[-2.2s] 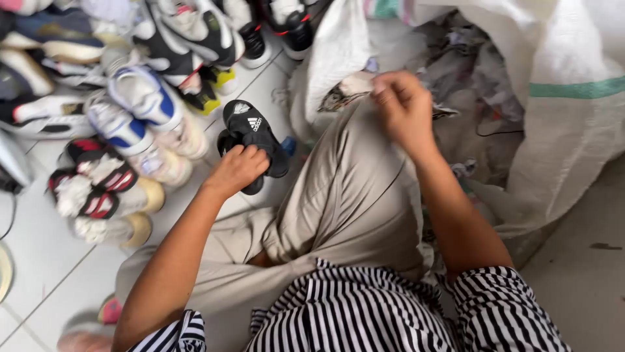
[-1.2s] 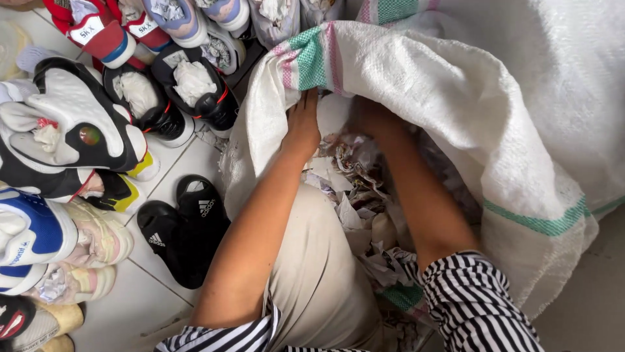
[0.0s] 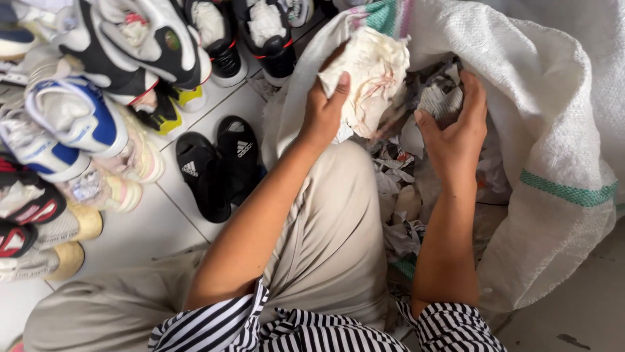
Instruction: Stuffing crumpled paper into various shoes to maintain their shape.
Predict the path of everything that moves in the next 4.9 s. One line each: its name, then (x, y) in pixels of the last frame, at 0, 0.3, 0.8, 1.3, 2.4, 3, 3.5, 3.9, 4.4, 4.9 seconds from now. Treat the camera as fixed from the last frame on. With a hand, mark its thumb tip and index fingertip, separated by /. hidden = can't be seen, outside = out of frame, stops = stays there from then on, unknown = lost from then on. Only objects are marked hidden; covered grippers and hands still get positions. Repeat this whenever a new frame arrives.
black Adidas sandal: (240, 156) (240, 156) (240, 156) (240, 156) (240, 156) (240, 156) (219, 175) (215, 177) (213, 172) (211, 169)
crumpled white paper: (369, 80) (230, 116) (150, 237) (163, 244) (192, 245) (187, 246) (182, 245) (188, 243) (201, 234) (202, 230)
small blue scrap: (255, 184) (255, 184) (255, 184) (255, 184) (255, 184) (243, 194) (234, 202) (227, 209) hidden hidden
left hand: (346, 75)/(345, 52) (161, 124)/(196, 109) (129, 235)/(155, 224) (126, 246)/(177, 217) (198, 246)/(190, 227) (190, 242)/(187, 228) (181, 241)/(180, 228) (192, 238)/(194, 227) (202, 229)/(196, 222) (207, 230)/(205, 218)
right hand: (421, 108)/(466, 74) (398, 137)/(428, 107) (153, 282)/(163, 214) (201, 268)/(158, 242) (244, 172)/(242, 162) (281, 171)/(279, 169) (234, 198)/(225, 196) (224, 216)/(213, 203) (228, 223)/(224, 201) (225, 193)/(230, 202)

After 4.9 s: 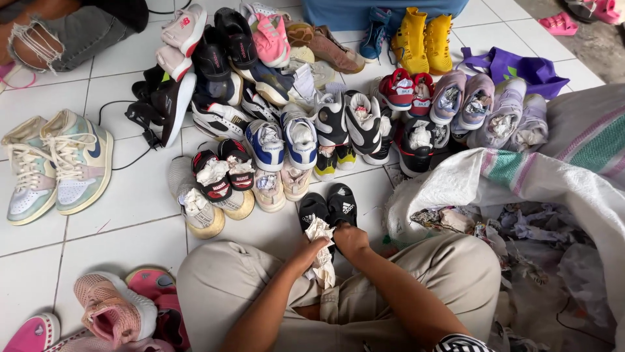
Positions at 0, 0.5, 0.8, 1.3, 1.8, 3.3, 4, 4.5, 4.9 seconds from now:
crumpled white paper: (320, 246) (321, 248) (322, 248) (321, 246) (316, 224) (338, 220) (354, 218) stops
left hand: (330, 245)/(322, 240) (331, 242)/(318, 237) (331, 241)/(320, 237) (330, 236)/(321, 232) (314, 218)/(306, 212) (325, 225)/(324, 219) (345, 229)/(346, 222) (348, 222)/(340, 224) (335, 216)/(334, 222)
right hand: (344, 229)/(344, 238) (343, 232)/(342, 241) (351, 221)/(350, 207) (347, 220)/(340, 212) (324, 234)/(335, 216) (334, 234)/(343, 221) (362, 230)/(367, 219) (365, 228)/(369, 225) (363, 229)/(368, 225)

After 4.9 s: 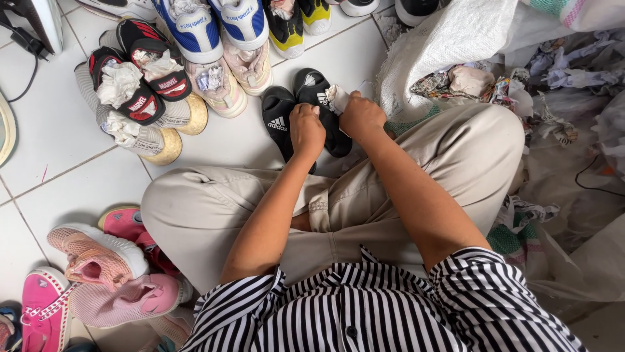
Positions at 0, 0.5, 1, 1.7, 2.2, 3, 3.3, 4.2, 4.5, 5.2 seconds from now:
crumpled white paper: (337, 99) (342, 98) (349, 90) (329, 113) (329, 118) (335, 124) (336, 122) (336, 117) (334, 113) (343, 125)
left hand: (315, 106)/(314, 112) (276, 111)/(280, 110) (307, 115)/(320, 92) (315, 107)/(325, 96) (321, 108)/(325, 103) (326, 103)/(325, 102) (326, 107)/(324, 104) (320, 104)/(327, 97) (323, 106)/(329, 97) (338, 124)/(325, 92)
right hand: (352, 114)/(357, 107) (352, 113)/(360, 105) (346, 99)/(363, 88) (332, 126)/(340, 105) (347, 130)/(345, 126) (346, 145)/(340, 104) (346, 138)/(347, 108) (350, 128)/(345, 94) (352, 115)/(350, 102) (349, 128)/(346, 105)

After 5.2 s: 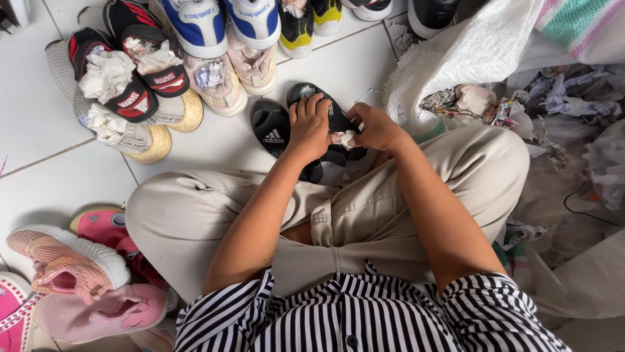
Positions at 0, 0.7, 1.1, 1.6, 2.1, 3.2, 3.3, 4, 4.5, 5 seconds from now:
black Adidas sandal: (332, 118) (333, 120) (326, 116) (336, 111) (316, 123) (316, 122) (316, 122) (317, 109) (333, 123) (328, 122)
crumpled white paper: (345, 139) (341, 139) (335, 138) (339, 132) (327, 148) (335, 147) stops
left hand: (339, 137)/(329, 103) (331, 140)/(333, 107) (332, 139)/(334, 108) (324, 148)/(315, 143) (323, 108)/(319, 108) (318, 117)/(317, 115) (318, 117)/(318, 116) (320, 130)/(323, 118) (327, 128)/(331, 121) (456, 117)/(467, 112)
right hand: (350, 142)/(349, 118) (355, 143)/(350, 117) (350, 145)/(348, 120) (359, 141)/(355, 111) (328, 149)/(337, 119) (325, 141)/(329, 118) (327, 141)/(329, 119) (334, 127)/(337, 124) (386, 127)/(383, 109) (458, 126)/(470, 87)

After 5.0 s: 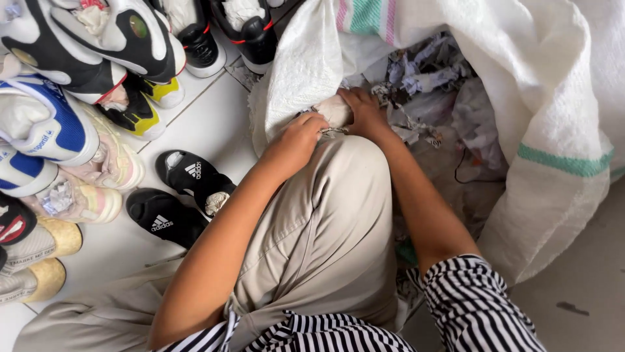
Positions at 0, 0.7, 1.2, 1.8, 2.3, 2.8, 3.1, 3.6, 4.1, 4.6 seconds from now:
black Adidas sandal: (198, 182) (198, 182) (198, 182) (198, 182) (198, 182) (198, 182) (198, 182) (198, 182) (220, 183) (220, 174)
black Adidas sandal: (168, 219) (168, 219) (186, 203) (185, 211) (186, 219) (185, 221) (188, 220) (196, 211) (179, 213) (187, 205)
pale pink paper wad: (333, 110) (203, 200) (190, 222) (175, 229) (166, 234) (130, 228) (130, 228) (130, 228) (130, 228) (156, 195)
left hand: (317, 136)/(324, 128) (254, 205)/(201, 159) (215, 221)/(185, 211) (190, 226)/(186, 218) (185, 231)/(187, 226) (195, 228)/(177, 216) (204, 232)/(193, 218) (205, 225)/(189, 206) (192, 235)/(186, 216) (189, 223)/(182, 219)
right hand: (345, 130)/(339, 90) (241, 223)/(218, 167) (193, 213)/(219, 201) (194, 231)/(212, 204) (193, 235)/(213, 197) (214, 239)/(195, 224) (216, 232)/(211, 226) (208, 210)/(212, 212) (231, 184)/(235, 173) (208, 196)/(194, 190)

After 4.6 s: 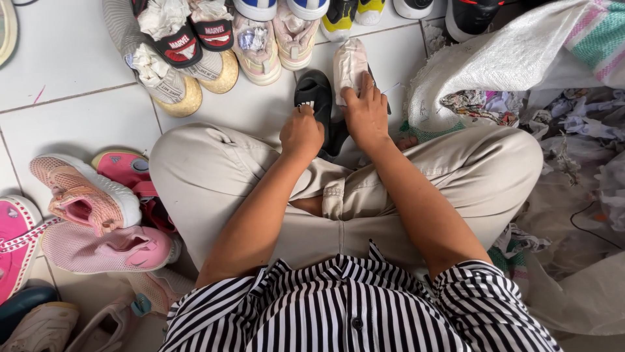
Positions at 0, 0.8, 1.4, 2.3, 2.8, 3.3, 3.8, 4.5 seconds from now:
black Adidas sandal: (315, 108) (321, 102) (321, 96) (321, 101) (322, 100) (332, 102) stops
pale pink paper wad: (350, 70) (335, 132) (329, 118) (332, 115) (331, 115) (341, 112) stops
left hand: (313, 122)/(309, 115) (320, 111)/(316, 109) (318, 111)/(314, 107) (319, 115)/(298, 106) (316, 122)/(300, 109) (328, 115)/(313, 86) (452, 111)/(466, 90) (492, 82)/(504, 76)
right hand: (346, 108)/(349, 93) (344, 156)/(339, 146) (327, 143)/(333, 125) (337, 126)/(345, 110) (324, 144)/(325, 136) (358, 133)/(366, 115) (477, 117)/(488, 85) (550, 114)/(541, 117)

